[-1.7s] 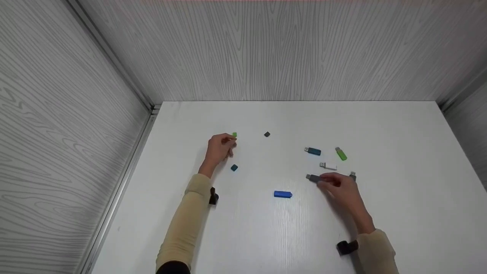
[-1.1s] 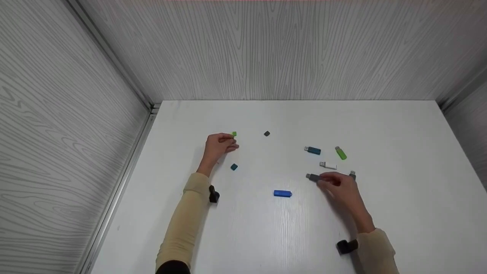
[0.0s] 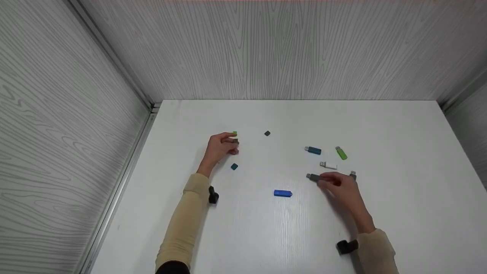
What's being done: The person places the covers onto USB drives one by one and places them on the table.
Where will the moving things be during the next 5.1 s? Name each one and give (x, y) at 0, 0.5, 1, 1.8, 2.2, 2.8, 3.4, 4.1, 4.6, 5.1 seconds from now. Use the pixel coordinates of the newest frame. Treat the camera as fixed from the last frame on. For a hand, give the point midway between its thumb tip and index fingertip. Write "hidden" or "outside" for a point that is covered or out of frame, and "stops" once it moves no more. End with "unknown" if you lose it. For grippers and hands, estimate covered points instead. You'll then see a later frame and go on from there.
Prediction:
gray USB drive: (314, 177) (314, 177) (314, 177) (314, 174) (311, 173) (307, 172) (305, 171) (302, 171) (297, 172) (294, 172)
gray USB cap: (235, 141) (236, 141) (238, 142) (243, 148) (244, 151) (246, 152) (255, 160) (265, 165) (267, 169) (271, 169)
left hand: (234, 136) (235, 138) (237, 140) (241, 146) (242, 150) (244, 150) (254, 157) (263, 163) (266, 165) (269, 167)
right hand: (317, 175) (317, 175) (318, 175) (317, 172) (314, 171) (309, 170) (308, 169) (305, 169) (301, 169) (297, 169)

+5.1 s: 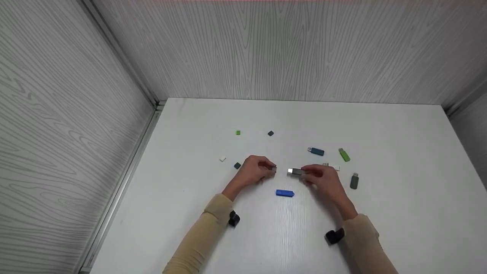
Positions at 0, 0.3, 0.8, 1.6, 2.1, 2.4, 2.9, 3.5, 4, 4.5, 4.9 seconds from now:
gray USB drive: (296, 172) (295, 173) (292, 174) (289, 175) (289, 175) (289, 176) (289, 177) (287, 179) stops
gray USB cap: (274, 169) (276, 171) (279, 173) (280, 175) (280, 175) (281, 175) (281, 176) (280, 178) stops
left hand: (272, 166) (274, 168) (276, 170) (279, 172) (279, 172) (279, 172) (279, 173) (278, 175) (277, 177) stops
right hand: (299, 169) (298, 171) (296, 172) (292, 174) (291, 173) (291, 174) (290, 174) (289, 176) stops

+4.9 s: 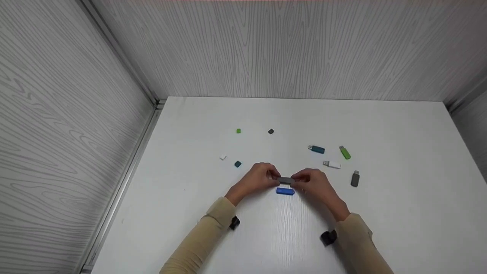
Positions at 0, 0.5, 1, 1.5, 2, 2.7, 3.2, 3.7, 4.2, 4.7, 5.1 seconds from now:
left hand: (277, 176) (276, 175) (276, 175) (275, 174) (269, 169) (262, 168) (255, 163) (251, 162) (248, 161) (244, 160) (240, 159)
right hand: (288, 178) (289, 176) (288, 176) (289, 174) (292, 172) (297, 169) (303, 163) (307, 159) (311, 155) (313, 152) (315, 148)

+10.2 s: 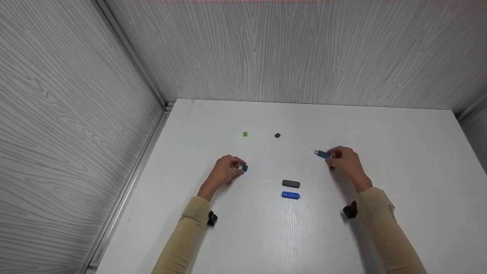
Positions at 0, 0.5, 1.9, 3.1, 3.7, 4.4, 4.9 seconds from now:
teal USB drive: (323, 154) (323, 154) (323, 153) (312, 161) (310, 162) (308, 165) (306, 166)
teal USB cap: (244, 168) (245, 167) (245, 165) (252, 166) (255, 166) (260, 167) (267, 168)
left hand: (242, 165) (242, 164) (242, 163) (249, 163) (252, 163) (257, 164) (263, 165)
right hand: (324, 153) (325, 153) (325, 152) (315, 158) (313, 161) (311, 164) (309, 166)

